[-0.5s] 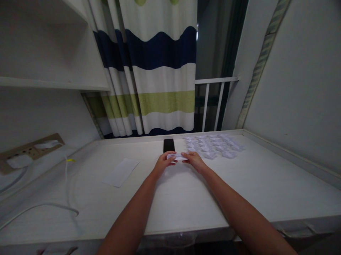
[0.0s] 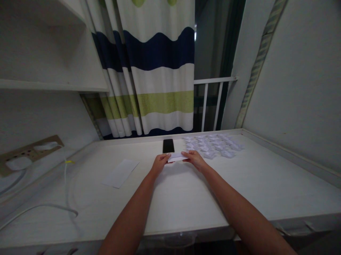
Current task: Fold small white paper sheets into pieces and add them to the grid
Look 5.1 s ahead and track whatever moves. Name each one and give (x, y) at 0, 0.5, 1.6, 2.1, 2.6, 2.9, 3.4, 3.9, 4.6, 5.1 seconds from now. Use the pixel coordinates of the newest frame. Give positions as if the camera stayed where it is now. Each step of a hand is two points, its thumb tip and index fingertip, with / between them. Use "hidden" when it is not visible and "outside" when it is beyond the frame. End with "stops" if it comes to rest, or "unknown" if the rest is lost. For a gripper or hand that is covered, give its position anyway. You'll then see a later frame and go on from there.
left hand: (171, 154)/(173, 159) (174, 157)/(175, 157) (175, 158)/(172, 151) (174, 158)/(171, 153) (174, 157)/(171, 152) (173, 156)/(170, 152) (174, 157)/(172, 153) (174, 155)/(175, 157) (171, 152)/(174, 157) (173, 155)/(172, 148)
right hand: (182, 153)/(181, 156) (179, 155)/(177, 155) (178, 156)/(176, 151) (176, 158)/(178, 161) (178, 154)/(177, 159) (179, 153)/(177, 158) (177, 157)/(177, 159) (178, 155)/(179, 157) stops

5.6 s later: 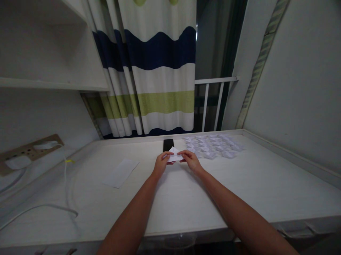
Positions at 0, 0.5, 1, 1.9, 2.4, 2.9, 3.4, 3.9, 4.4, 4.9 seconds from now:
right hand: (181, 154)/(178, 154) (180, 157)/(179, 152) (182, 155)/(181, 151) (184, 154)/(183, 149) (183, 154)/(182, 151) (183, 153)/(183, 153) (180, 157)/(178, 155) (179, 157)/(178, 157) stops

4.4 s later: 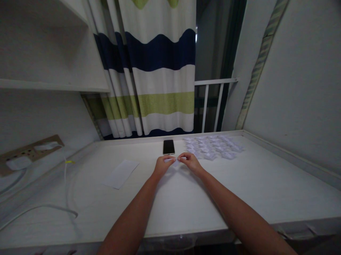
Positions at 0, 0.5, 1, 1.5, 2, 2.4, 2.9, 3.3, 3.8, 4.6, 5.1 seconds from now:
left hand: (175, 160)/(176, 159) (174, 158)/(175, 158) (175, 160)/(174, 161) (175, 158)/(175, 160) (174, 157)/(176, 159) (170, 153)/(172, 154) (169, 152)/(174, 153) (174, 155)/(177, 155) (178, 160)/(180, 156) stops
right hand: (178, 158)/(178, 159) (180, 157)/(180, 158) (178, 160)/(179, 161) (179, 159)/(179, 160) (179, 158)/(179, 159) (183, 151)/(182, 156) (184, 151)/(182, 154) (184, 150)/(185, 153) (182, 152)/(183, 153) (178, 159)/(177, 155) (177, 159)/(176, 155)

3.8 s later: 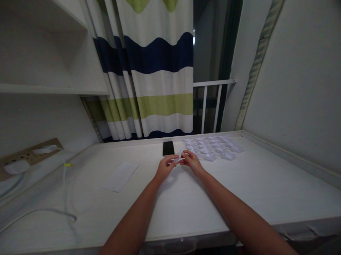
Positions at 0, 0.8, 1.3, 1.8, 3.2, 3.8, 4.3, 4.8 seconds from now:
left hand: (178, 161)/(179, 158) (178, 162)/(175, 155) (178, 162)/(175, 155) (173, 160)/(174, 154) (172, 161)/(173, 154) (176, 162)/(175, 154) (177, 161)/(171, 153) (179, 164)/(175, 155)
right hand: (181, 153)/(182, 154) (177, 161)/(176, 157) (177, 161)/(176, 157) (178, 159)/(176, 155) (180, 162)/(173, 157) (183, 158)/(177, 156) (181, 159)/(176, 156) (177, 159)/(177, 160)

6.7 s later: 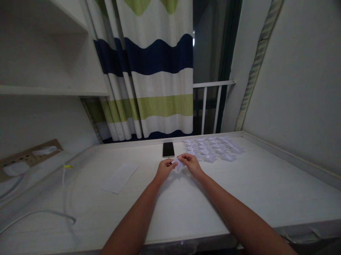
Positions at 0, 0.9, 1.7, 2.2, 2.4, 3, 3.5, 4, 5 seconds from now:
left hand: (178, 163)/(177, 165) (179, 164)/(179, 165) (176, 160)/(176, 159) (178, 163)/(178, 164) (179, 165)/(178, 166) (176, 161)/(176, 160) (179, 165)/(177, 160) (176, 164)/(174, 161) (175, 162)/(173, 158)
right hand: (178, 158)/(178, 159) (178, 158)/(179, 161) (179, 158)/(180, 160) (180, 157)/(181, 158) (180, 157)/(181, 159) (177, 161)/(180, 158) (178, 163)/(179, 159) (178, 164)/(180, 168) (179, 160)/(180, 157)

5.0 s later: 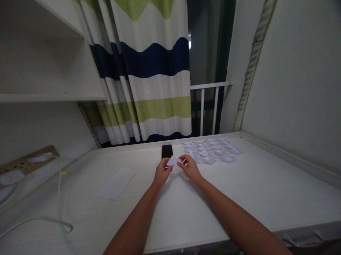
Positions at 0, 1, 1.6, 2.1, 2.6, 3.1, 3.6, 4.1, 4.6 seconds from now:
small folded white paper: (174, 163) (173, 167) (173, 170) (173, 171) (173, 171) (173, 174) (172, 173) (174, 171) (175, 168)
right hand: (178, 163)/(179, 160) (180, 166)/(176, 164) (176, 165)/(176, 166) (176, 166)/(177, 167) (176, 167)/(177, 168) (175, 169)/(175, 169) (175, 167)/(174, 169) (176, 165)/(176, 166) (177, 163)/(178, 163)

